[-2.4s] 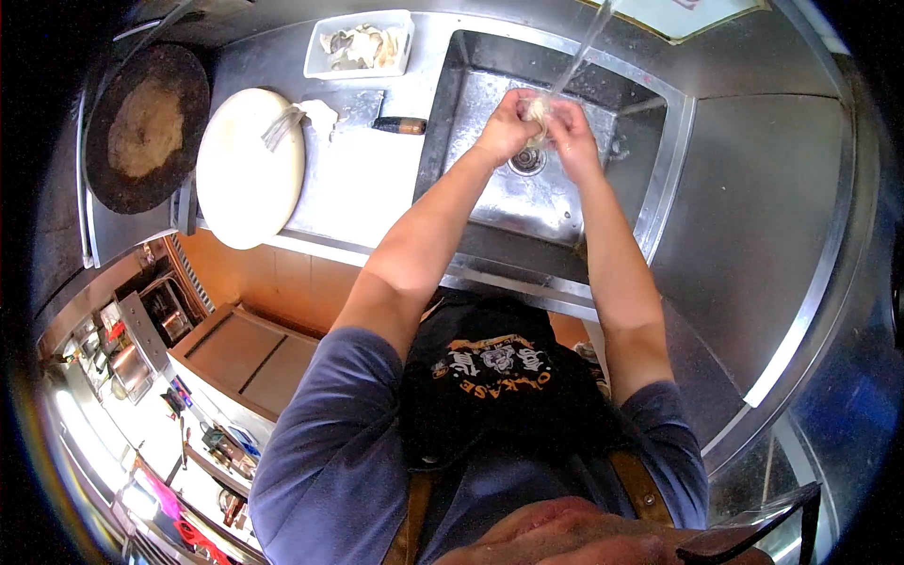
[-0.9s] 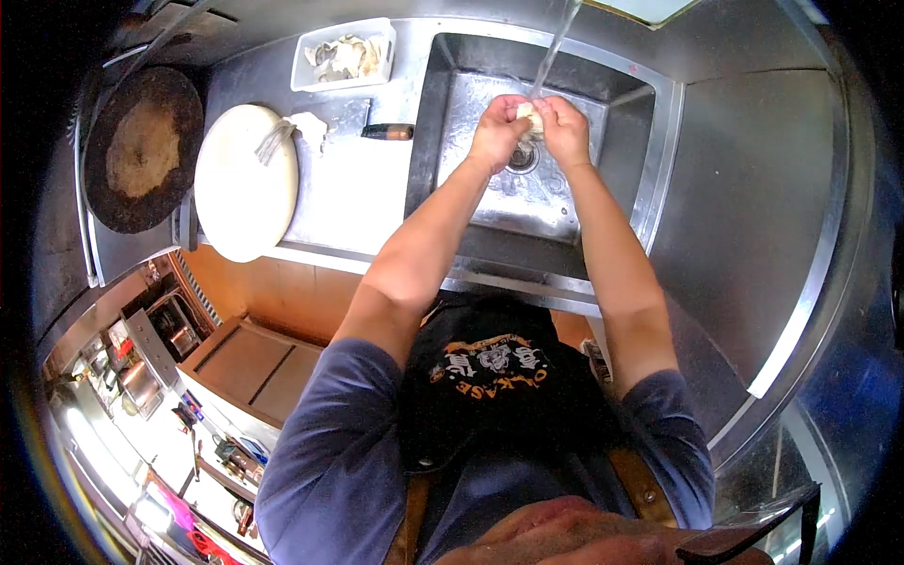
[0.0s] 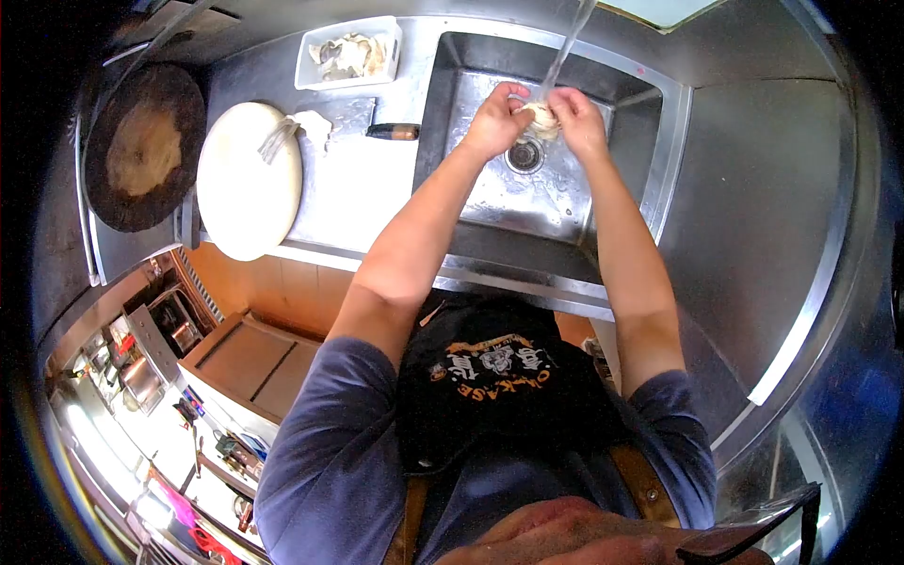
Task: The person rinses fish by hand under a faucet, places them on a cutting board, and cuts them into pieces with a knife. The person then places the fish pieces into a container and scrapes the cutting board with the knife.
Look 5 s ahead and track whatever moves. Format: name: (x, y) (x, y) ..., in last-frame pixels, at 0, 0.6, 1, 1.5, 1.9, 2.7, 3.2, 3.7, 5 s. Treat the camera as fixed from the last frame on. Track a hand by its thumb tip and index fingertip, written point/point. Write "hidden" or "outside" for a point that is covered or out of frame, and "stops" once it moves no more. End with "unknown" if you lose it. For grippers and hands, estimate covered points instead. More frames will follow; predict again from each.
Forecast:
white fish fillet piece: (538, 119) (525, 113) (518, 117) (525, 124) (513, 141) (570, 101) (369, 142) (271, 205) (299, 233)
left hand: (529, 114)/(524, 97) (512, 100)/(512, 98) (495, 94)/(519, 94) (510, 95)/(534, 97) (498, 116)/(518, 116) (553, 82)/(554, 85) (361, 141)/(357, 132) (262, 205)/(261, 202) (296, 232)/(294, 226)
right hand: (548, 98)/(545, 104) (530, 104)/(527, 95) (530, 150)/(531, 135) (537, 102)/(541, 99) (530, 124)/(535, 123) unknown

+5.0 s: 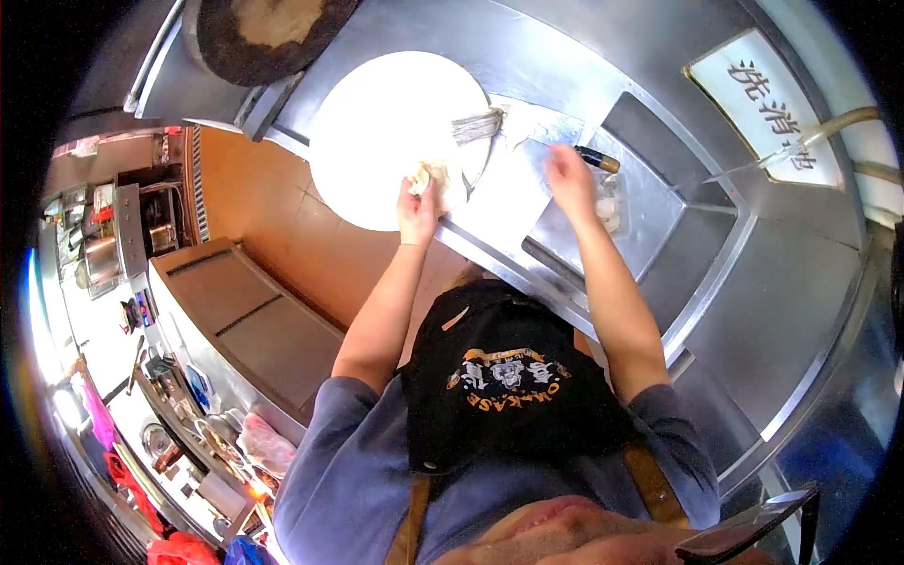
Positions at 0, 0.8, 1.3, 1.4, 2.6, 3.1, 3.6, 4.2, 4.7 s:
white fish fillet piece: (432, 185) (412, 191) (379, 152) (377, 148) (368, 153) (355, 160) (355, 158) (357, 159) (370, 154)
cleaver with dark wooden handle: (548, 136) (548, 136) (575, 166) (616, 179) (439, 142) stops
bunch of raw fish pieces: (607, 210) (607, 210) (607, 210) (607, 210) (607, 210) (596, 206) (590, 209) (592, 202) (610, 176)
left hand: (431, 182)/(428, 175) (368, 155)/(376, 139) (371, 158)/(368, 154) (370, 157)/(367, 155) (364, 156)/(357, 153) (369, 160)/(359, 158) stops
right hand: (549, 164)/(551, 151) (527, 105)/(530, 88) (599, 220)/(607, 202) (624, 237)/(634, 223) (500, 194)/(506, 171) (588, 211)/(591, 194) (587, 212)/(588, 202) (590, 215)/(586, 194) (619, 171)/(625, 159)

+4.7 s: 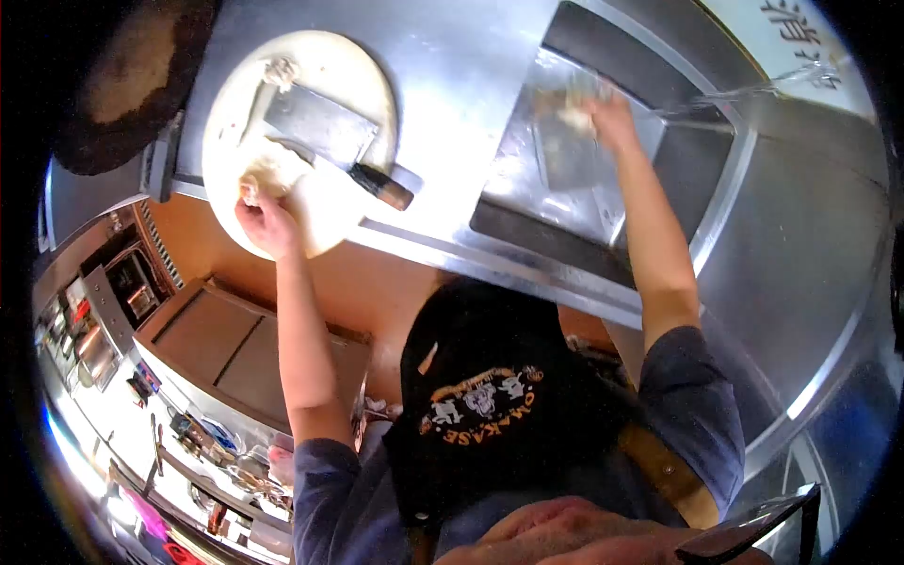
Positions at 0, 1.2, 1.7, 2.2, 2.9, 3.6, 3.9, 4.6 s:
white fish fillet piece: (271, 169) (268, 178) (271, 171) (273, 173) (270, 177) (270, 177) (270, 177) (248, 179)
clear plastic container: (572, 148) (572, 148) (570, 147) (579, 172) (634, 241) (149, 179) (156, 194) (156, 194)
cleaver with dark wooden handle: (332, 136) (332, 136) (332, 136) (332, 136) (332, 136) (332, 136) (332, 136) (387, 178)
bunch of raw fish pieces: (568, 109) outside stops
left hand: (260, 186)/(249, 189) (261, 187)/(253, 187) (263, 185)/(252, 185) (315, 191)/(271, 181) (517, 160)/(551, 146) (168, 189)/(166, 181) (169, 197)/(162, 183) (236, 168)/(231, 163)
right hand: (578, 102)/(582, 84) (541, 65)/(546, 63) (577, 120)/(593, 107) (596, 174)/(590, 180) unknown

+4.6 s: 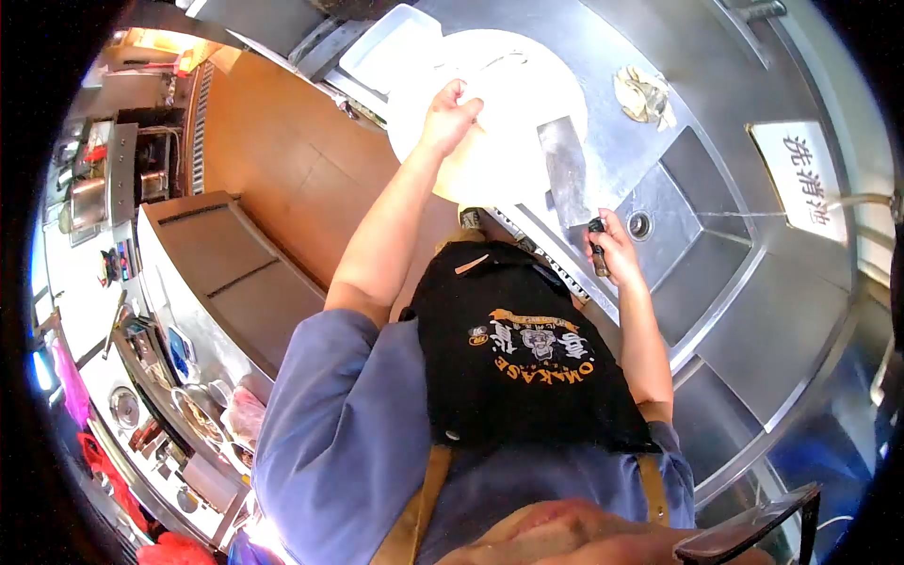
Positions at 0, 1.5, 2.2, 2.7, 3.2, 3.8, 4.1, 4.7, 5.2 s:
white fish fillet piece: (480, 116) (488, 153) (478, 151) (437, 144) (438, 137) (471, 151) (445, 137) (475, 170) (474, 161)
cleaver with dark wooden handle: (568, 181) (513, 166) (509, 142) (543, 121) (535, 164) (523, 163) (521, 160) (495, 181) (481, 165)
left hand: (480, 101)/(478, 95) (480, 156)/(482, 144) (470, 154)/(471, 143) (407, 133)/(418, 118) (456, 144)/(435, 128) (470, 159)/(464, 146) (447, 141)/(435, 135) (472, 169)/(473, 157) (472, 168)/(472, 159)
right hand: (591, 235)/(592, 215) (544, 213)/(526, 179) (546, 187)/(530, 152) (569, 175)/(565, 137) (562, 217)/(562, 180) (546, 217)/(548, 198) (545, 213)/(549, 193) (539, 225)/(535, 205) (521, 201)/(516, 185)

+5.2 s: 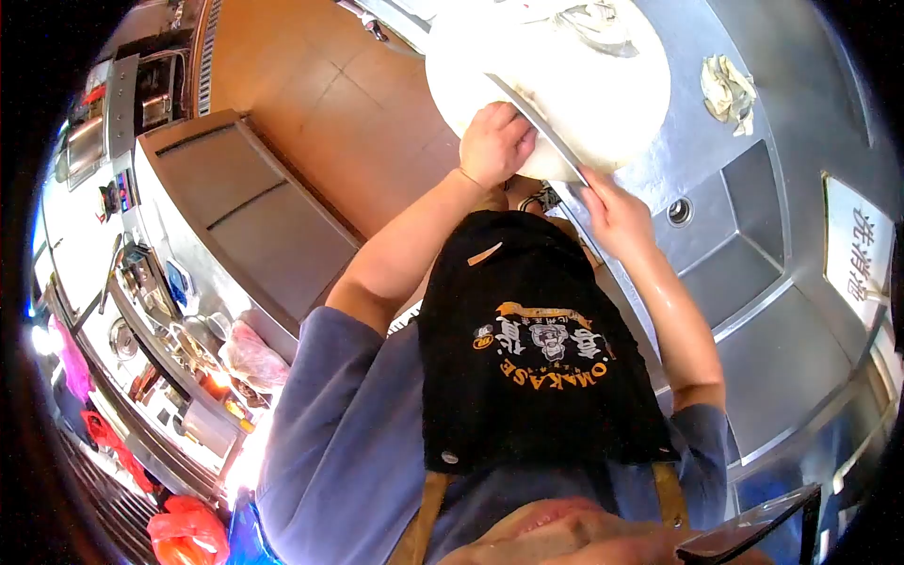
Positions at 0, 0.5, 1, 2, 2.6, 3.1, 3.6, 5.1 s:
white fish fillet piece: (534, 124) (540, 115) (540, 127) (545, 140) (550, 138) (550, 129) (553, 138) (541, 132)
cleaver with dark wooden handle: (541, 130) (539, 72) (537, 122) (563, 159) (566, 154) (576, 144) (536, 129) (511, 79)
left hand: (530, 132)/(533, 123) (533, 136)/(534, 126) (535, 134)/(538, 124) (545, 150)/(545, 138) (544, 153)/(546, 144) (552, 153)/(549, 140) (550, 157)/(552, 145) (552, 158)/(552, 150)
right hand: (584, 190)/(581, 167) (568, 112)/(563, 92) (582, 181)/(576, 155) (618, 227)/(614, 200) (611, 216)/(607, 189) (611, 184)/(605, 160) (593, 187)/(586, 162) (542, 105)/(536, 87)

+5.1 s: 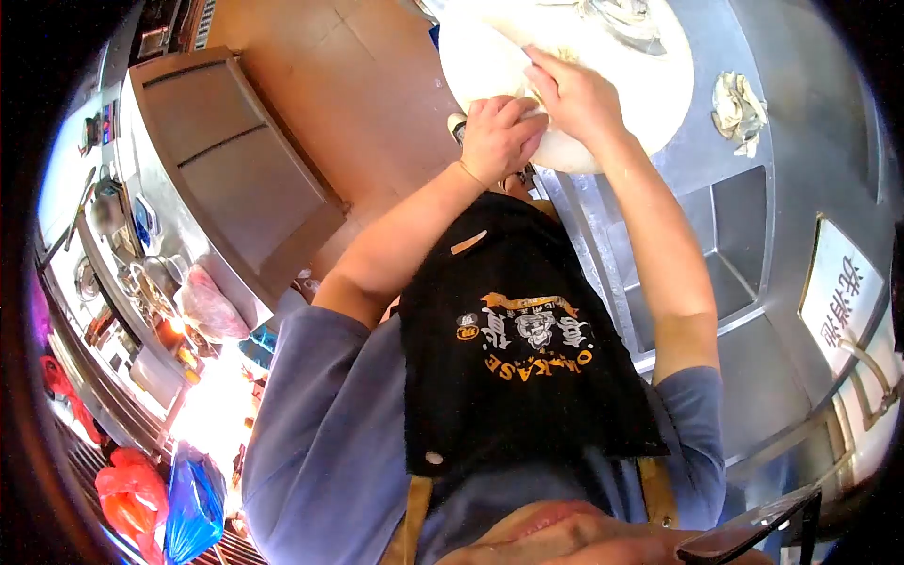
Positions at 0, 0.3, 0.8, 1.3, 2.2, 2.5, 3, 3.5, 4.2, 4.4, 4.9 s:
cleaver with dark wooden handle: (511, 42) (552, 136) (489, 73) (547, 102) (586, 143) (568, 155) (527, 46) (569, 139) (526, 62) (545, 141) (532, 130)
left hand: (539, 133)/(541, 125) (535, 133)/(537, 123) (533, 136)/(537, 129) (535, 135)/(535, 123) (530, 134)/(533, 124) (533, 134)/(537, 125) (532, 141)/(539, 129) (513, 128)/(517, 114) (525, 137)/(529, 127) stops
right hand: (539, 75)/(537, 56) (604, 207)/(601, 180) (546, 133)/(542, 109) (602, 165)/(596, 147) (628, 217)/(628, 193) (612, 229)/(613, 203) (545, 81)/(543, 66) (604, 198)/(604, 171) (573, 127)/(571, 106) (589, 208)/(588, 182) (580, 195)/(577, 175)

